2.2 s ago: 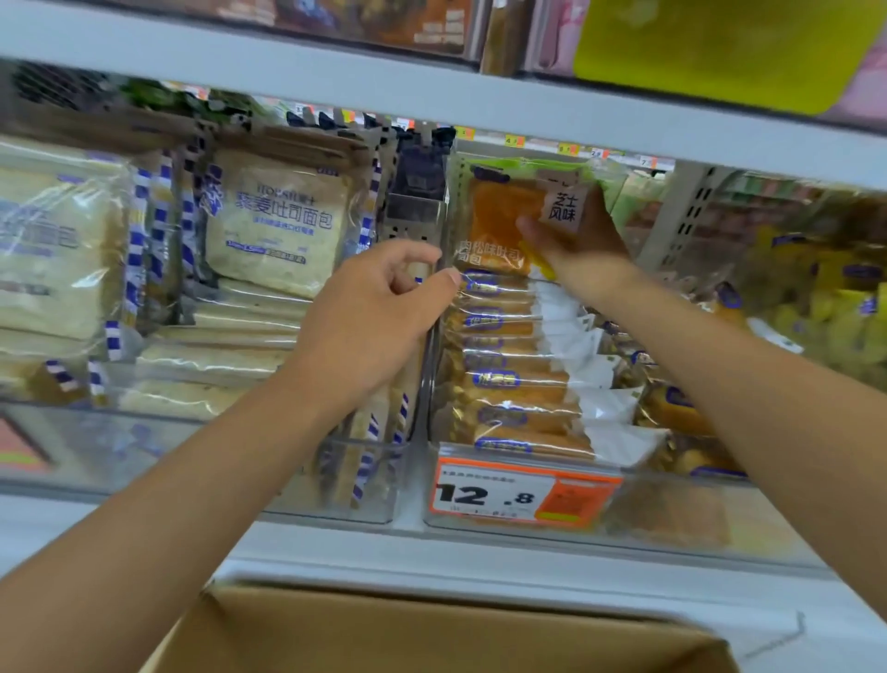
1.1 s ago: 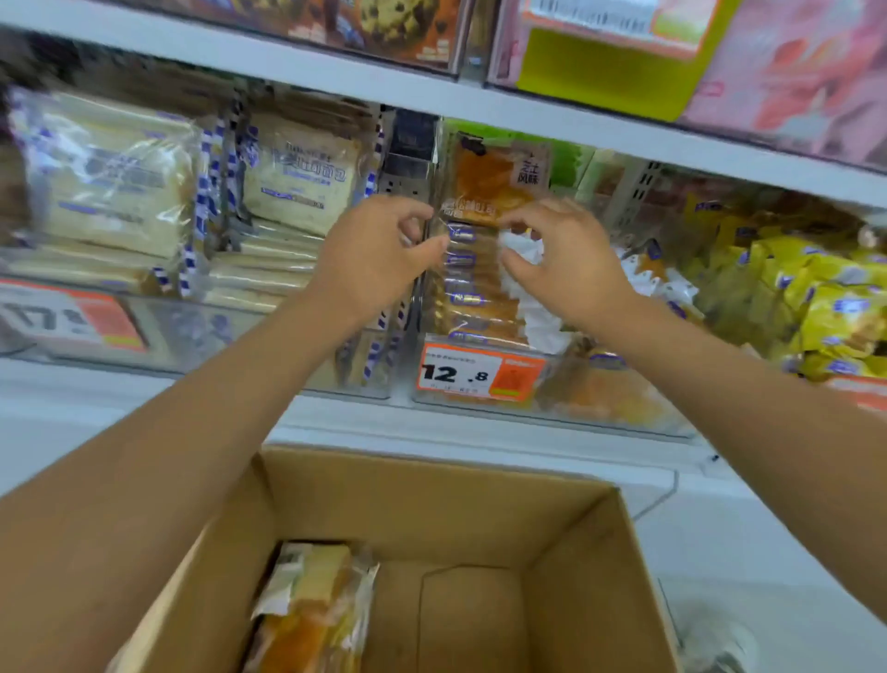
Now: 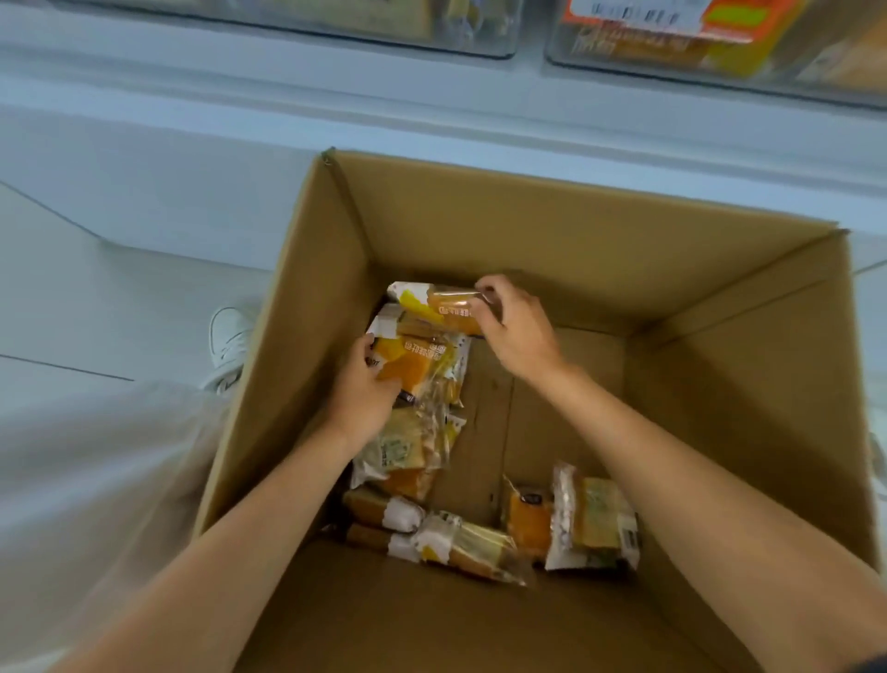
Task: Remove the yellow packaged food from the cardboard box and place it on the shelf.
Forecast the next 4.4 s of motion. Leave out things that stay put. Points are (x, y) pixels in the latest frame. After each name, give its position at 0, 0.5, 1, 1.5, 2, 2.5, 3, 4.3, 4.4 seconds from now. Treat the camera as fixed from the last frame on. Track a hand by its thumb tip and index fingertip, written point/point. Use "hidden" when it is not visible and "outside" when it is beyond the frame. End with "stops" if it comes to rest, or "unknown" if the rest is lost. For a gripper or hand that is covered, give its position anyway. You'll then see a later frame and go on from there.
yellow-orange toast packet: (443, 305) (498, 366) (524, 396) (457, 381) (431, 360) (469, 322) (566, 357) hidden hidden
yellow-orange toast packet: (595, 518) (595, 518) (595, 518) (580, 508) (524, 397) (543, 387) (603, 297) outside outside
left hand: (401, 374)/(375, 334) (493, 397)/(474, 367) (499, 383)/(435, 309) (441, 374)/(442, 373) (413, 356)/(415, 353) (459, 302)/(462, 310) (554, 219)/(535, 240) outside outside
right hand: (476, 299)/(472, 293) (544, 326)/(533, 337) (548, 383)/(535, 373) (546, 456)/(565, 445) (532, 418)/(521, 386) (551, 339)/(568, 368) (640, 199)/(613, 211) outside outside

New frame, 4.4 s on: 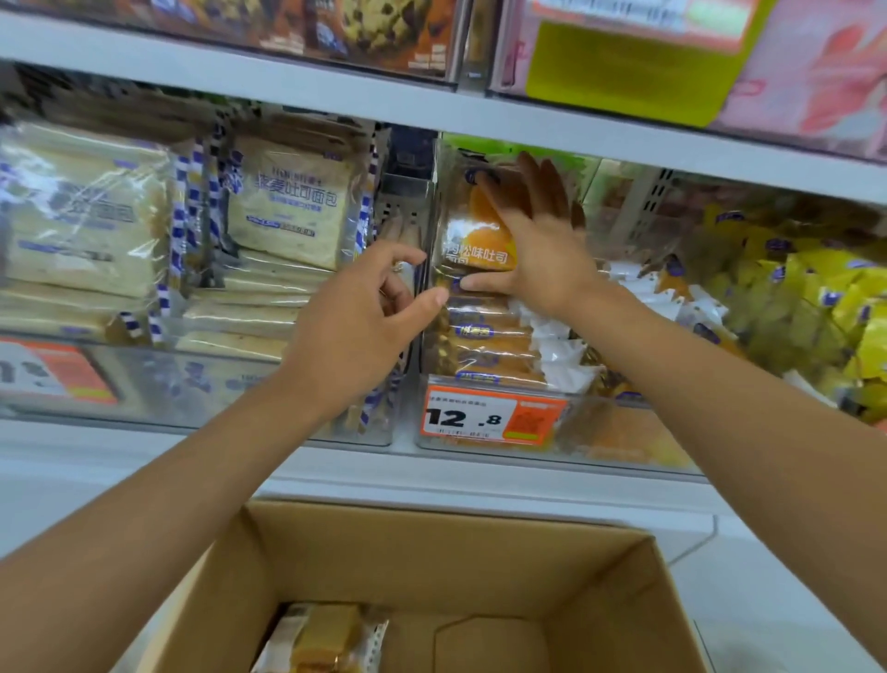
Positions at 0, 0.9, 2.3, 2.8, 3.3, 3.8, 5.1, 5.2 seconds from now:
yellow-orange toast packet: (492, 222) (537, 193) stops
yellow-orange toast packet: outside outside outside outside outside outside (469, 310) (481, 248)
yellow-orange toast packet: outside outside outside outside outside outside (584, 353) (574, 288)
left hand: (442, 286)/(430, 252) (442, 322)/(419, 319) outside outside outside (340, 668)/(341, 661) (579, 330)/(494, 307) (589, 316)/(517, 262)
right hand: (456, 283)/(479, 174) (491, 325)/(497, 289) outside outside outside (451, 665)/(437, 672) (599, 310)/(604, 316) (602, 256)/(606, 277)

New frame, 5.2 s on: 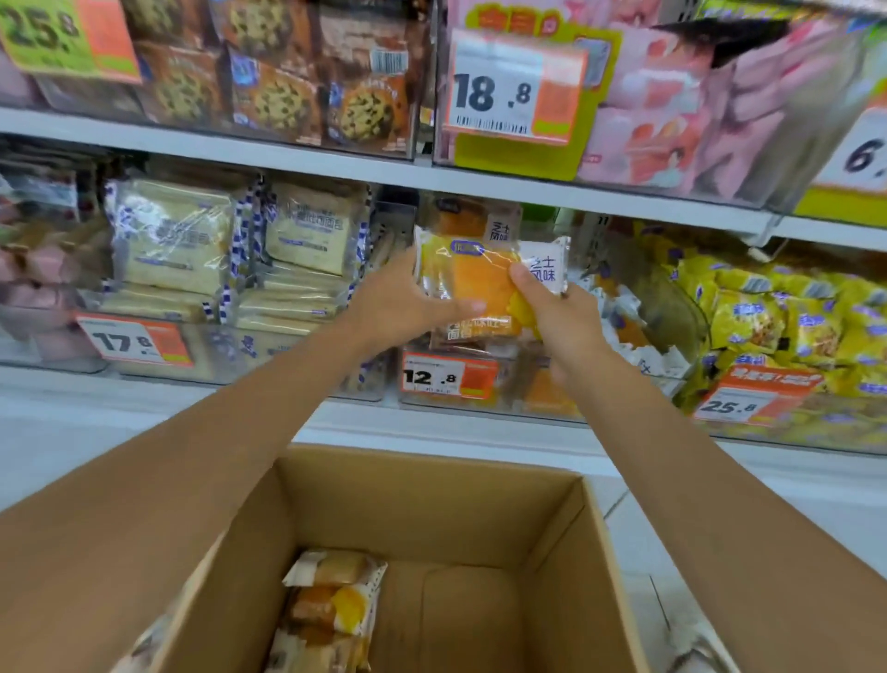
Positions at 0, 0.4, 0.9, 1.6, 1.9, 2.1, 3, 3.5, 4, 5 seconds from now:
yellow-orange toast packet: (488, 284) (476, 266) stops
yellow-orange toast packet: (330, 568) (330, 568) (330, 568) (330, 568) (330, 568) (330, 568) (361, 570) (354, 594) (307, 593) (337, 513)
yellow-orange toast packet: (302, 655) (302, 655) (302, 655) (302, 655) (302, 655) (302, 655) (302, 655) (302, 655) (310, 671) (404, 549)
left hand: (493, 301)/(456, 269) (461, 270)/(430, 233) (443, 272)/(418, 225) (417, 347)/(409, 340) (363, 552)/(350, 533) (342, 600)/(330, 564) (351, 577)/(360, 568) (352, 610)/(341, 599) (305, 608)/(295, 590) (375, 550)/(384, 535)
right hand: (514, 264)/(527, 278) (478, 247)/(500, 253) (488, 268)/(502, 243) (499, 356)/(496, 338) (459, 602)/(448, 576) (462, 649)/(453, 620) (414, 609)/(421, 548) (404, 599)/(409, 579) outside (438, 552)/(446, 533)

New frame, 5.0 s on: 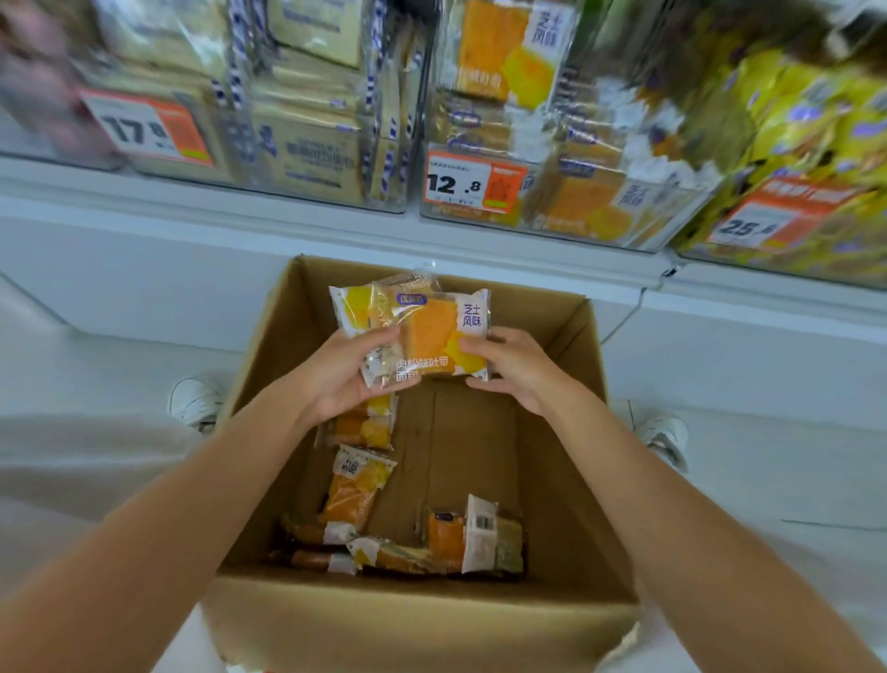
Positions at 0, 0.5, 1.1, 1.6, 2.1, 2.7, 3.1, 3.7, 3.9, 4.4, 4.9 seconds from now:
yellow-orange toast packet: (367, 305) (381, 292) (397, 250) (415, 230) (461, 129) (515, 11) (513, 13) outside hidden hidden hidden
yellow-orange toast packet: (430, 333) (481, 310) (456, 306) (454, 275) (465, 244) (517, 74) (507, 80) stops
yellow-orange toast packet: (367, 408) (367, 408) (367, 408) (367, 408) (367, 408) (367, 408) (367, 408) (367, 408) (367, 408) (371, 400) (477, 413)
left hand: (402, 337)/(409, 329) (377, 332)/(361, 285) (390, 229)/(410, 250) (439, 299)/(407, 249) (433, 222)/(428, 195) (480, 67)/(454, 59) (478, 71)/outside (396, 246)/(387, 239) (362, 358)/(353, 348) (361, 414)/(358, 400) (364, 427)/(344, 406)
right hand: (456, 347)/(462, 337) (502, 299)/(522, 259) (469, 272)/(469, 254) (479, 245)/(506, 246) (491, 216)/(490, 208) (509, 82)/(571, 34) (509, 81)/(571, 24) (482, 277)/(480, 258) (452, 381)/(447, 373) (419, 408)/(429, 401) (482, 402)/(486, 395)

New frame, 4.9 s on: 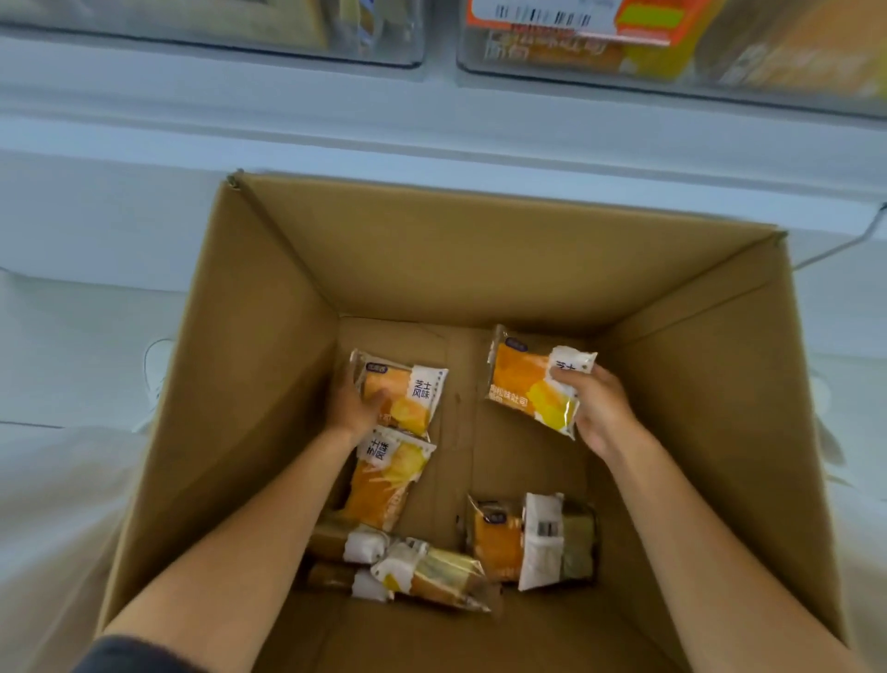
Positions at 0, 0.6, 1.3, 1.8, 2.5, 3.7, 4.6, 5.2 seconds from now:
yellow-orange toast packet: (538, 382) (482, 360) outside outside outside outside outside outside
yellow-orange toast packet: (399, 393) (425, 387) hidden hidden hidden hidden hidden hidden
left hand: (389, 395)/(362, 366) (446, 322)/(466, 346) unknown
right hand: (547, 371)/(552, 358) (507, 341)/(508, 333) unknown

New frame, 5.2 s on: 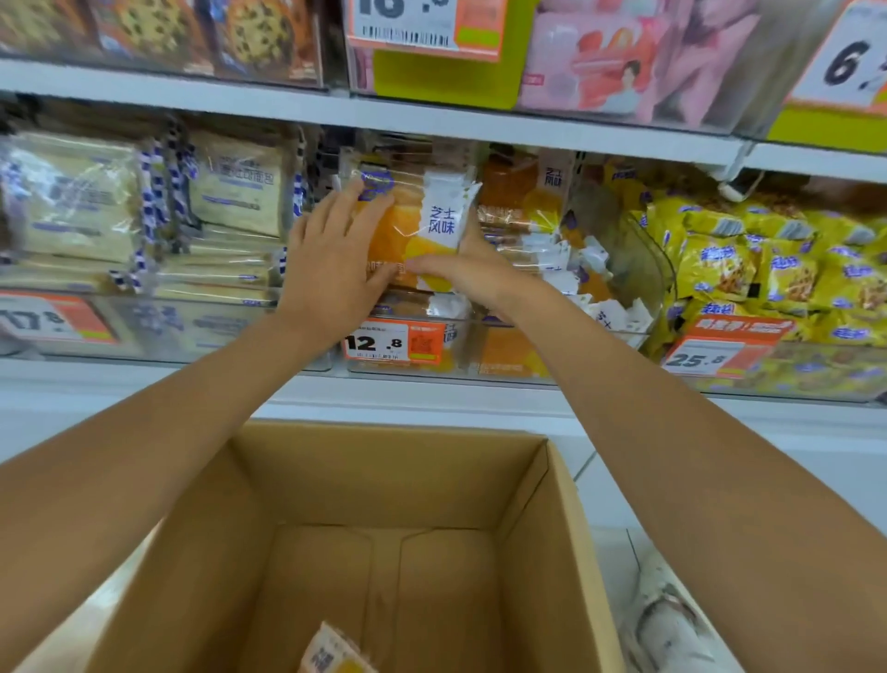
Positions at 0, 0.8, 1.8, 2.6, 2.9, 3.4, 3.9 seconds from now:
yellow-orange toast packet: (413, 225) (412, 244) stops
yellow-orange toast packet: hidden outside (350, 623) (305, 600) (263, 556) (267, 591) hidden
yellow-orange toast packet: hidden outside outside (356, 547) (337, 545) (381, 536) (391, 485)
left hand: (394, 266)/(384, 196) (336, 558)/(334, 534) (344, 630)/(340, 625) (309, 559)/(324, 571) (335, 547)/(342, 534) (372, 507)/(397, 492) (386, 450)/(406, 443)
right hand: (408, 264)/(473, 204) (411, 581)/(412, 540) (395, 625)/(403, 604) (370, 560)/(382, 559) (368, 536)/(372, 499) (398, 510)/(382, 401) (372, 478)/(383, 356)

